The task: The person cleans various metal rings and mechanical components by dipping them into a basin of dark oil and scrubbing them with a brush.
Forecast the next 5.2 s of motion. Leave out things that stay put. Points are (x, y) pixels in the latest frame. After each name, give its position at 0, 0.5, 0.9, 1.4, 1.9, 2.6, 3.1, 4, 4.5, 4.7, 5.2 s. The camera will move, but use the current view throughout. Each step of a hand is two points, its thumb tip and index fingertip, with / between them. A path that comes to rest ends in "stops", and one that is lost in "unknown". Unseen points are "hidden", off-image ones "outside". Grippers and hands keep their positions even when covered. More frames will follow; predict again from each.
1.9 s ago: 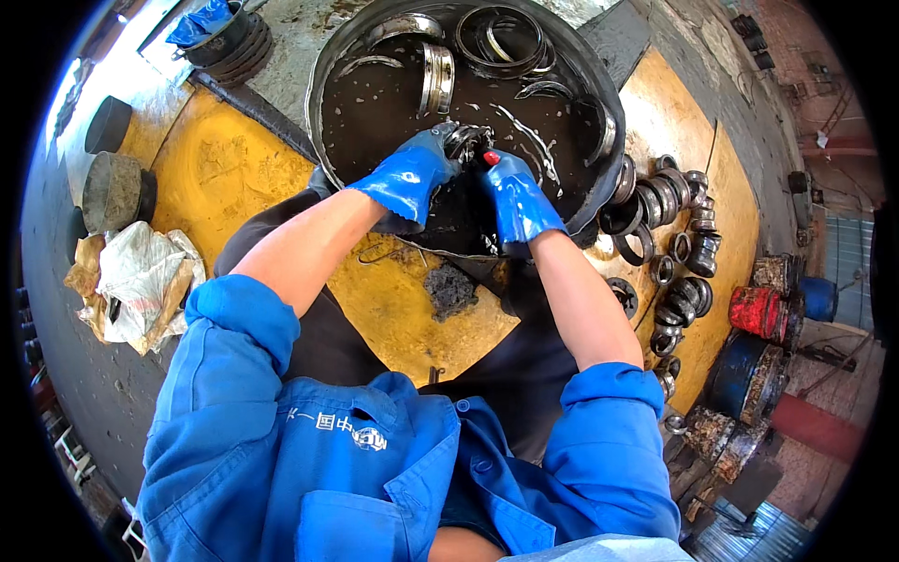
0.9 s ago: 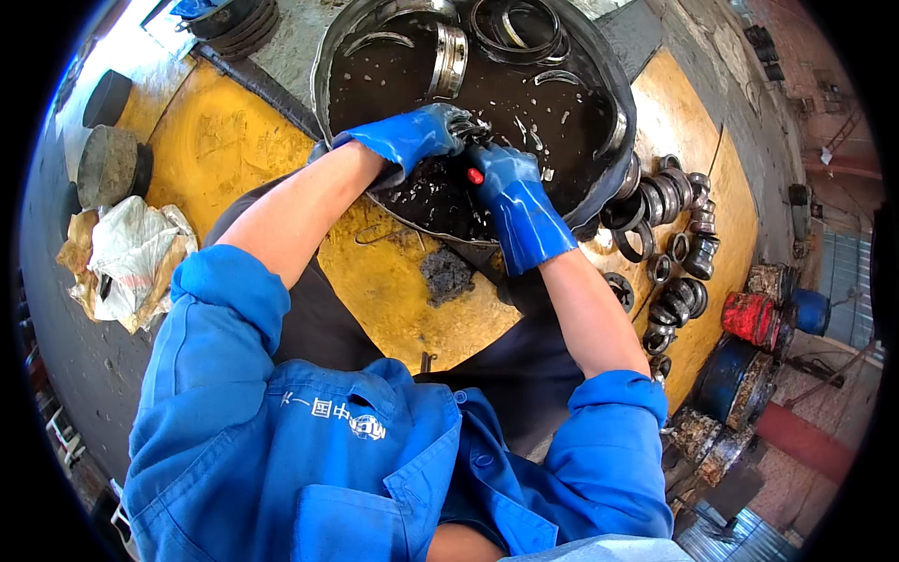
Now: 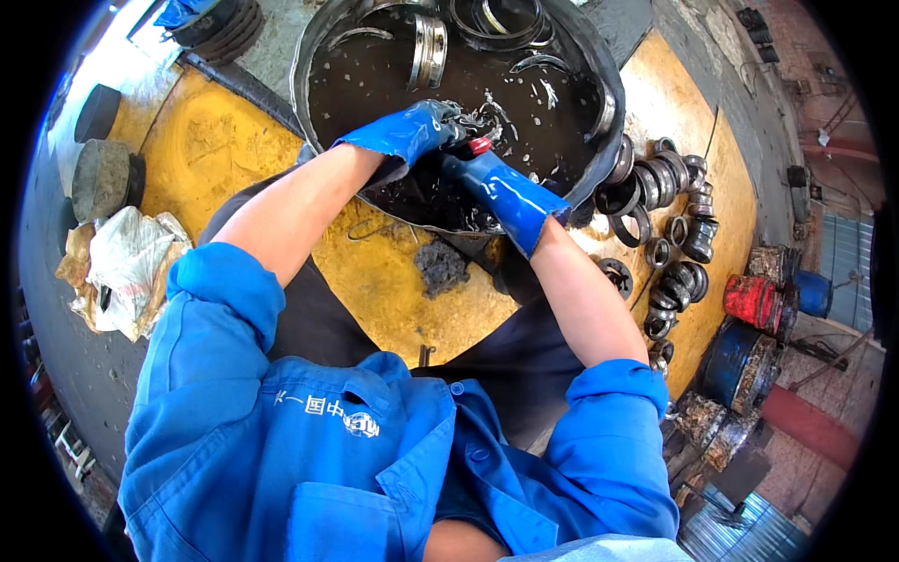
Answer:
large grooved metal bearing ring: (449, 135) (453, 134) (451, 136) (438, 154) (461, 158) (455, 142) (457, 142) (463, 129) (444, 131) (469, 142) (464, 135)
paintbrush with red-tipped black handle: (468, 146) (467, 158) (475, 144) (524, 108) (507, 123) (494, 190) (497, 123) (513, 151) (495, 130) (517, 138) (510, 132)
left hand: (465, 133)/(465, 128) (470, 130)/(474, 127) (467, 122)/(472, 114) (435, 124)/(440, 131) (419, 147)/(425, 133) (417, 135)/(425, 129) (459, 132)/(470, 129) (467, 144)/(478, 131) (465, 122)/(480, 123) (456, 107)/(462, 115) (457, 121)/(465, 84)
right hand: (435, 161)/(427, 151) (462, 169)/(465, 154) (460, 162)/(465, 157) (555, 97)/(549, 125) (510, 113)/(516, 117) (474, 197)/(472, 183) (488, 113)/(498, 116) (511, 151)/(514, 140) (510, 131)/(512, 117) (509, 134)/(510, 121) (503, 135)/(502, 127)

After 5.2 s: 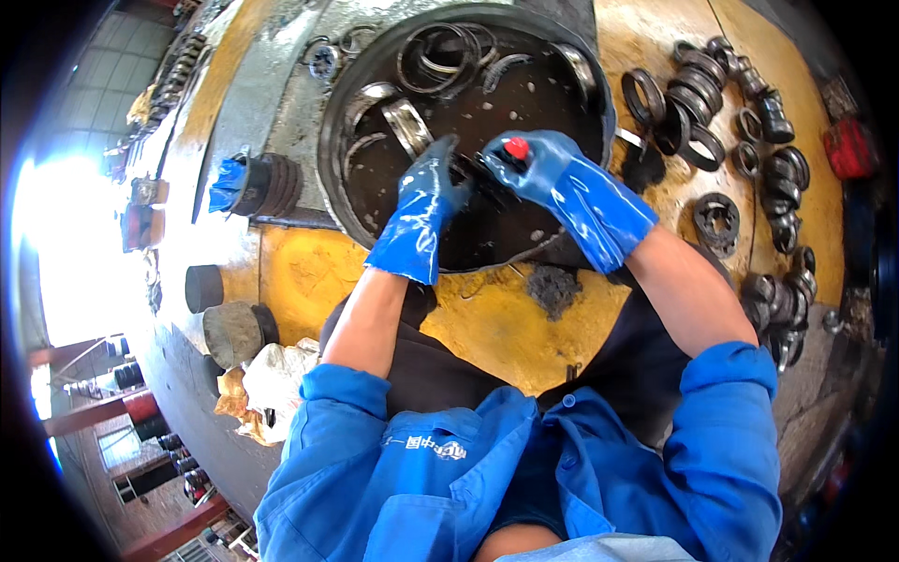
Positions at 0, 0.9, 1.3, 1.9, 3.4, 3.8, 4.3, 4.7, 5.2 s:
large grooved metal bearing ring: (478, 178) (483, 180) (481, 169) (464, 168) (474, 154) (474, 158) (465, 161) (464, 182) (454, 178)
paintbrush with red-tipped black handle: (496, 159) (513, 145) (516, 128) (506, 137) (509, 122) (476, 151) (473, 148) (482, 127) (481, 185)
left hand: (464, 172)/(451, 140) (485, 194)/(474, 170) (473, 194)/(454, 171) (460, 197)/(437, 179) (471, 181)/(452, 167) (473, 167)/(466, 154) (478, 188)/(472, 169) (453, 194)/(454, 173) (428, 174)/(430, 165)
right hand: (490, 166)/(489, 158) (521, 131)/(520, 129) (515, 115)/(528, 123) (508, 134)/(522, 137) (499, 119)/(503, 120) (463, 153)/(460, 143) (464, 149)/(460, 140) (468, 134)/(468, 125) (471, 190)/(466, 181)

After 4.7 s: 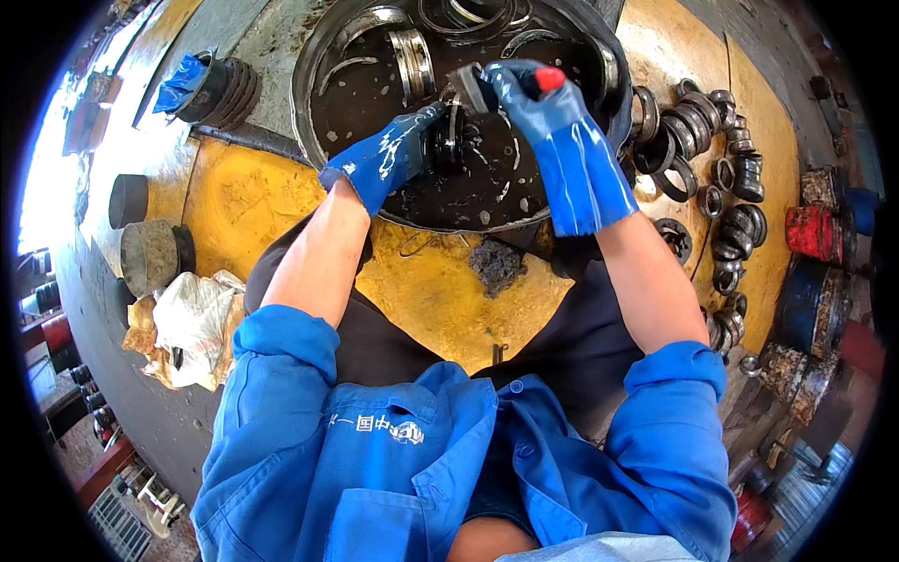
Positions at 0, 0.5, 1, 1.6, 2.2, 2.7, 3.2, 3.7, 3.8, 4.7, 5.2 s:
large grooved metal bearing ring: (449, 136) (440, 130) (436, 133) (432, 136) (441, 131) (448, 110) (455, 95) (431, 82) (433, 85) (447, 103) (443, 102)
paintbrush with red-tipped black handle: (499, 86) (473, 145) (472, 179) (475, 126) (449, 146) (478, 97) (494, 118) (498, 106) (507, 107) (560, 81) (552, 124)
left hand: (435, 146)/(442, 125) (415, 117)/(417, 109) (409, 106)/(421, 111) (419, 103)/(432, 114) (425, 121)/(441, 124) (423, 93)/(436, 102) (407, 57)/(422, 65) (367, 44)/(397, 54) (365, 50)/(394, 59) (382, 76)/(401, 74) (375, 81)/(403, 74)
right hand: (482, 88)/(484, 79) (462, 147)/(459, 136) (473, 191)/(464, 185) (458, 133)/(468, 140) (468, 157)/(459, 150) (484, 108)/(484, 97) (500, 103)/(489, 121) (497, 97)/(497, 99) (503, 101)/(503, 98) (589, 71)/(574, 78) (565, 107)/(555, 118)

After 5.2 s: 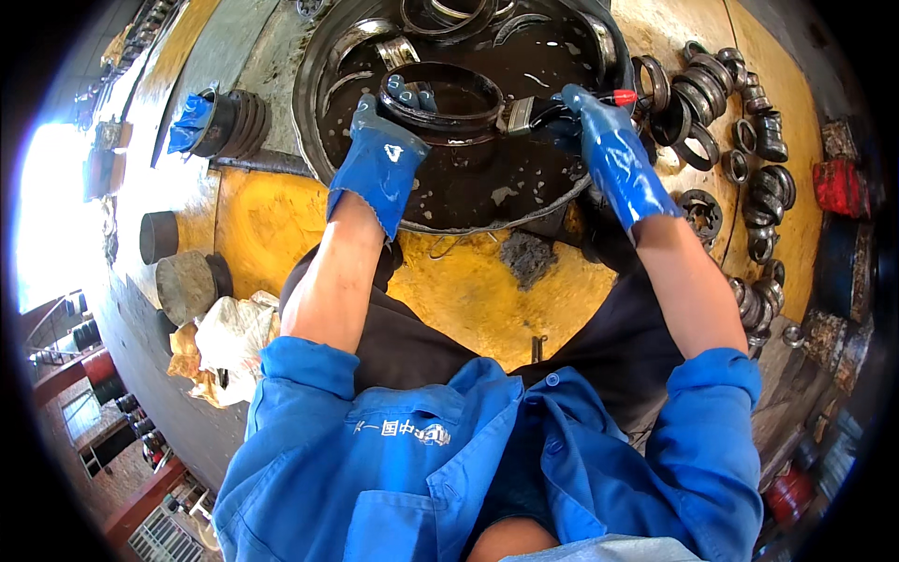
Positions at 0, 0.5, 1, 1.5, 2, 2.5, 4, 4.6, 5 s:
large grooved metal bearing ring: (441, 104) (445, 123) (456, 143) (459, 144) (472, 126) (429, 82) (461, 152) (464, 140) (453, 149)
paintbrush with red-tipped black handle: (555, 108) (535, 138) (509, 147) (499, 90) (539, 57) (545, 84) (516, 127) (492, 117) (505, 194)
left hand: (371, 95)/(396, 83) (384, 97)/(417, 80) (403, 103)/(451, 92) (414, 96)/(467, 102) (394, 89)/(451, 111) (342, 69)/(408, 82) (424, 110)/(464, 109) (413, 96)/(453, 86) (399, 105)/(445, 100)
right hand: (564, 89)/(557, 101) (530, 121)/(538, 131) (493, 140)/(499, 140) (509, 66)/(501, 74) (565, 45)/(546, 43) (558, 62)/(545, 69) (505, 133)/(514, 128) (484, 111)/(489, 111) (502, 199)/(491, 188)

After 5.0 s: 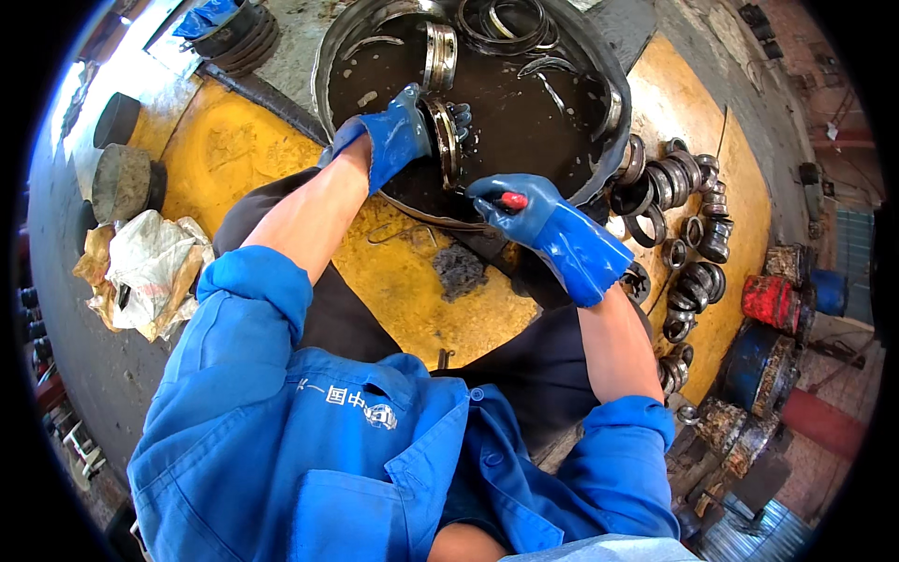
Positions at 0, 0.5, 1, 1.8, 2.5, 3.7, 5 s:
large grooved metal bearing ring: (442, 143) (439, 158) (435, 159) (458, 127) (476, 88) (451, 127) (509, 124)
paintbrush with red-tipped black handle: (485, 197) (488, 116) (494, 101) (546, 83) (558, 134) (516, 139) (549, 131)
left hand: (415, 83)/(456, 98) (434, 95)/(460, 110) (418, 109)/(440, 125) (436, 74)/(440, 102) (423, 31)/(449, 70) (408, 77)/(442, 79) (501, 153)/(496, 160)
right hand: (481, 200)/(474, 187) (480, 113)/(475, 105) (501, 83)/(493, 84) (570, 75)/(559, 72) (575, 122)/(562, 121) (514, 132)/(508, 122) (569, 111)/(543, 124)

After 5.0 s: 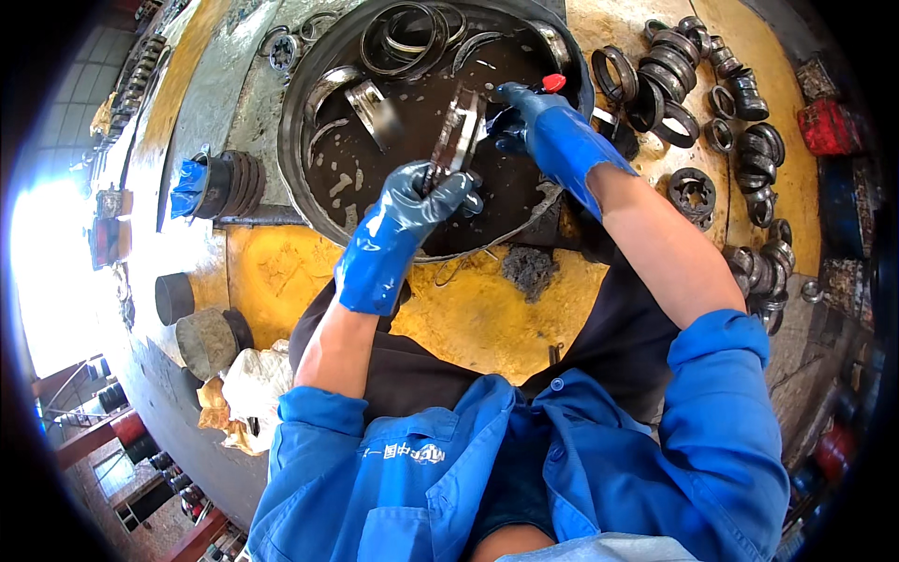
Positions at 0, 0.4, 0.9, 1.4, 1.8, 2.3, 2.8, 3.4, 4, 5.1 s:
large grooved metal bearing ring: (455, 143) (466, 153) (469, 150) (463, 142) (467, 149) (445, 175) (436, 205) (425, 175) (403, 167) (419, 159)
paintbrush with red-tipped black handle: (508, 112) (505, 113) (496, 115) (485, 104) (483, 116) (467, 110) (453, 161) (461, 126) (460, 113) (484, 134)
left hand: (462, 176)/(468, 180) (491, 209)/(483, 193) (487, 205)/(485, 196) (499, 195)/(488, 182) (500, 180)/(495, 172) (459, 179)/(467, 176) (449, 184)/(446, 169) (434, 201)/(430, 189) (390, 195)/(388, 161) (391, 189)/(387, 146)
right hand: (508, 83)/(501, 108) (515, 82)/(501, 98) (515, 85)/(500, 101) (496, 84)/(481, 92) (482, 100)/(491, 119) (473, 111)/(463, 106) (447, 172)/(433, 166) (455, 112)/(456, 117) (458, 102)/(460, 102) (475, 141)/(490, 142)

